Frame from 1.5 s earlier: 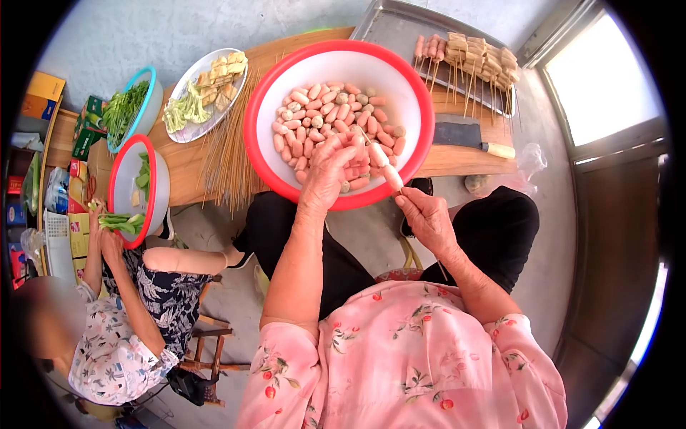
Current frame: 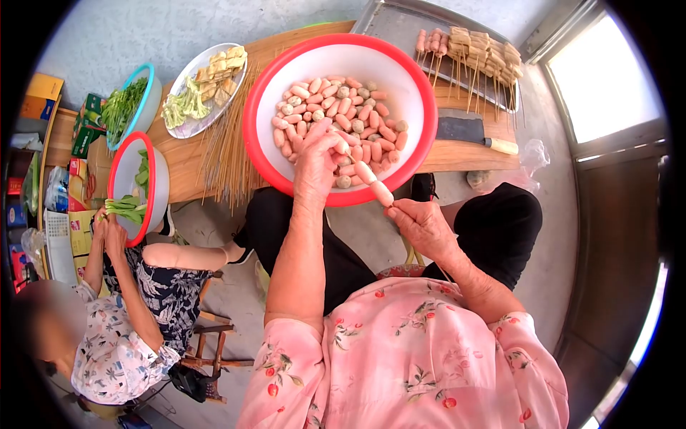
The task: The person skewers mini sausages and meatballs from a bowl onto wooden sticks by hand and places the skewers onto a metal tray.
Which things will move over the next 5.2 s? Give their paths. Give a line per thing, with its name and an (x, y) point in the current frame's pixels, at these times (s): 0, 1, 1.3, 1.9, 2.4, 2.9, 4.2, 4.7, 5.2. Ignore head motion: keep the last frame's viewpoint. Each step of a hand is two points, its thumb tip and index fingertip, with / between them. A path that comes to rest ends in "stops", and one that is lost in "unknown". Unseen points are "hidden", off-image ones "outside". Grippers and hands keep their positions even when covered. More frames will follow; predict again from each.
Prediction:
wooden skewer with mini sausages: (374, 184) (358, 177) (352, 172) (328, 169) (370, 94) (433, 47) (424, 43) stops
left hand: (336, 135)/(337, 118) (326, 130)/(337, 140) (313, 129)/(330, 131) (282, 122)/(302, 118) (309, 117)/(325, 117) (326, 120)/(332, 122) (273, 131)/(281, 126) (226, 199)/(229, 199) (246, 201)/(249, 204)
right hand: (391, 213)/(392, 214) (366, 205)/(370, 213) (356, 202)/(364, 206) (374, 233)/(376, 224) (430, 166)/(414, 174) (434, 54)/(427, 59) (423, 114)/(435, 95) (422, 121)/(422, 103) (421, 117)/(422, 104)

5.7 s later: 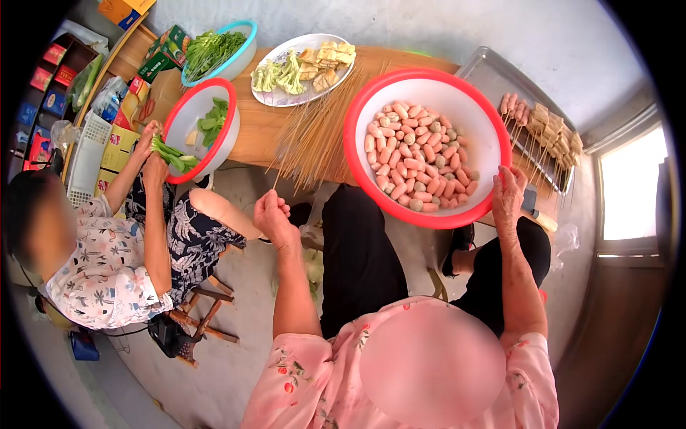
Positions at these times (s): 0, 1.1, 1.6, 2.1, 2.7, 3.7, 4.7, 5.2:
thin wooden skewer: (283, 163) (500, 117) (487, 131) (489, 141) (460, 156) (453, 162) (455, 166) (470, 157)
small pale meatball: hidden hidden hidden (422, 118) (417, 100) (406, 100) (412, 103) hidden
left hand: (272, 190)/(273, 194) (397, 122)/(395, 120) (402, 132)/(400, 132) (418, 111)/(416, 110) (410, 88)/(420, 94) (402, 87)/(408, 90) (407, 84)/(415, 93) (407, 97)/(405, 100)
right hand: (497, 177)/(502, 167) (508, 97)/(499, 91) (491, 104)/(482, 101) (493, 99)/(484, 98) (445, 117)/(437, 114) (431, 129)/(421, 124) (436, 130)/(426, 125) (456, 111)/(447, 114)

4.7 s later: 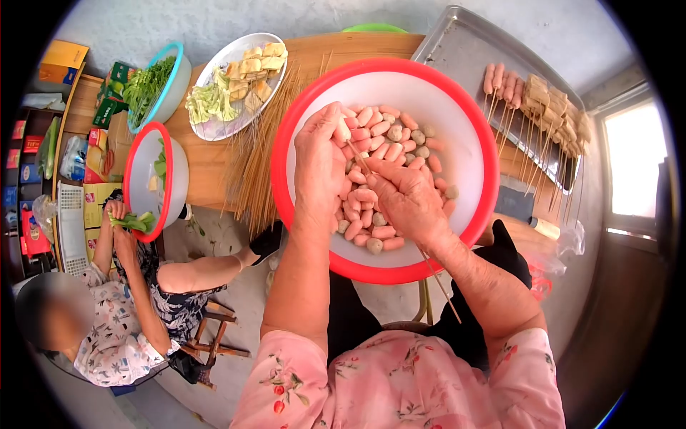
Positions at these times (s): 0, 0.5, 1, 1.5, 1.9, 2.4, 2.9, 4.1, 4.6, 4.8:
thin wooden skewer: (407, 225) (432, 203) (442, 195) (445, 193) (443, 200) (443, 206) (450, 212) (407, 198) (391, 206) (393, 208)
small pale meatball: hidden hidden hidden hidden hidden hidden hidden (339, 119) (321, 115) (323, 116)
left hand: (329, 106)/(345, 116) (338, 119)/(340, 118) (359, 140)/(364, 138) (364, 179)/(356, 173) (374, 197)/(366, 191) (363, 205)/(368, 201) (362, 195)/(363, 193) (335, 111)/(341, 105) (313, 105)/(319, 108) (314, 104)/(320, 111)
right hand: (376, 176)/(362, 167) (406, 137)/(396, 138) (423, 131)/(409, 132) (425, 129)/(412, 131) (422, 130)/(408, 131) (422, 128)/(410, 138) (428, 126)/(418, 147) (383, 139)/(377, 143) (353, 166)/(350, 161) (355, 167)/(351, 160)

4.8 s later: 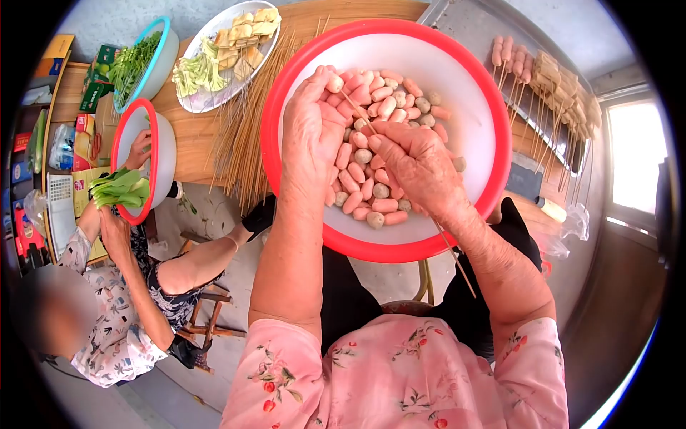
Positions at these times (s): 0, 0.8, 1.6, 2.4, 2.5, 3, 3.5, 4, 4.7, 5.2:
thin wooden skewer: (413, 188) (419, 190) (460, 180) (448, 176) (442, 181) (423, 191) (422, 195) (416, 203) (419, 211) (422, 215)
small pale meatball: hidden hidden hidden (358, 108) (336, 89) (332, 89) (342, 91) (347, 94) (360, 104) (363, 109)
left hand: (324, 69)/(331, 77) (328, 66)/(337, 82) (369, 127)/(373, 122) (355, 100)/(364, 109) (336, 80)/(352, 87) (323, 72)/(340, 78) (337, 74)/(348, 83) (344, 79)/(356, 82) (354, 91)/(367, 88) (359, 96)/(372, 93)
right hand: (373, 141)/(366, 133) (370, 139)/(362, 136) (428, 105)/(416, 99) (415, 113)/(402, 108) (403, 122)/(390, 114) (374, 140)/(365, 125) (377, 142)/(363, 129) (376, 142)/(371, 153) (381, 148)/(369, 152) (385, 152)/(378, 157)

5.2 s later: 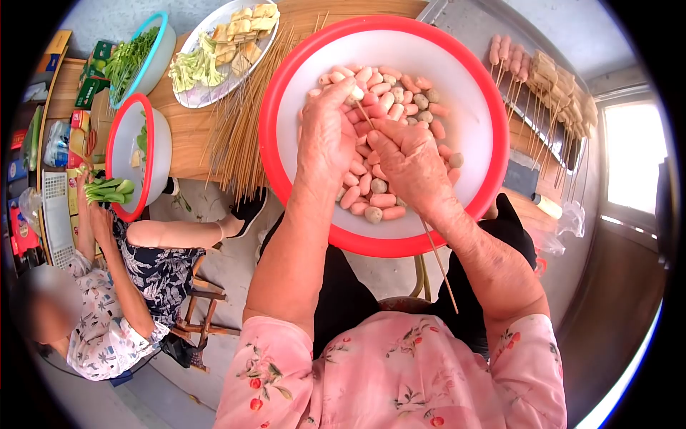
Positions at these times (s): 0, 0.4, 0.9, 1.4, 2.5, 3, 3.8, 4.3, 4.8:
thin wooden skewer: (414, 198) (412, 203) (417, 212) (410, 214) (400, 227) (431, 183) hidden hidden hidden
small pale meatball: (355, 93) (357, 91) (358, 97) (358, 102) (323, 99) hidden hidden hidden hidden
left hand: (350, 79)/(364, 78) (350, 71)/(370, 77) (357, 83)/(371, 86) (351, 86)/(374, 84) (314, 84)/(339, 95) (409, 159)/(413, 164) (240, 165)/(239, 154) (232, 199)/(236, 197) (239, 181)/(239, 179)
right hand: (376, 134)/(368, 140) (374, 138)/(363, 140) (374, 146)/(368, 147) (376, 145)/(375, 157) (365, 171)/(363, 174) (436, 98)/(417, 100) (455, 74)/(443, 63) (423, 93)/(416, 80) (409, 98)/(403, 87)

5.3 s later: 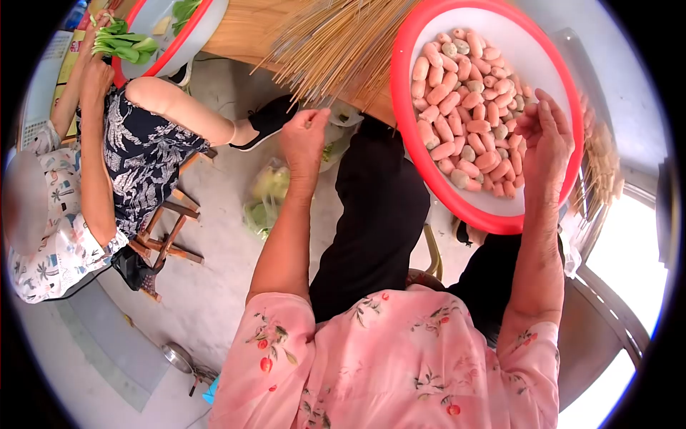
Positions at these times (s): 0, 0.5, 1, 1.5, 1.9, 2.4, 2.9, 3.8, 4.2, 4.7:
thin wooden skewer: hidden (348, 68) (349, 74) (318, 112) (424, 213) (566, 284) (510, 293) (490, 287) (488, 288) (476, 292)
small pale meatball: hidden hidden hidden hidden hidden (484, 247) (517, 205) (499, 188) (503, 196) (501, 209)
left hand: (324, 107)/(318, 113) (325, 101)/(328, 108) (325, 112)/(322, 120) (281, 168)/(279, 179) (357, 262)/(355, 274) (499, 255)/(494, 233) (524, 205)/(523, 193) (504, 174)/(504, 173) (510, 184)/(506, 182) (507, 192)/(505, 189)
right hand: (545, 103)/(534, 91) (543, 104)/(533, 92) (543, 108)/(533, 96) (511, 140)/(501, 128) (524, 228)/(508, 193) (591, 276)/(591, 254) (521, 277)/(514, 256) (491, 258)/(490, 235) (493, 252)/(492, 226) (488, 239)/(483, 233)

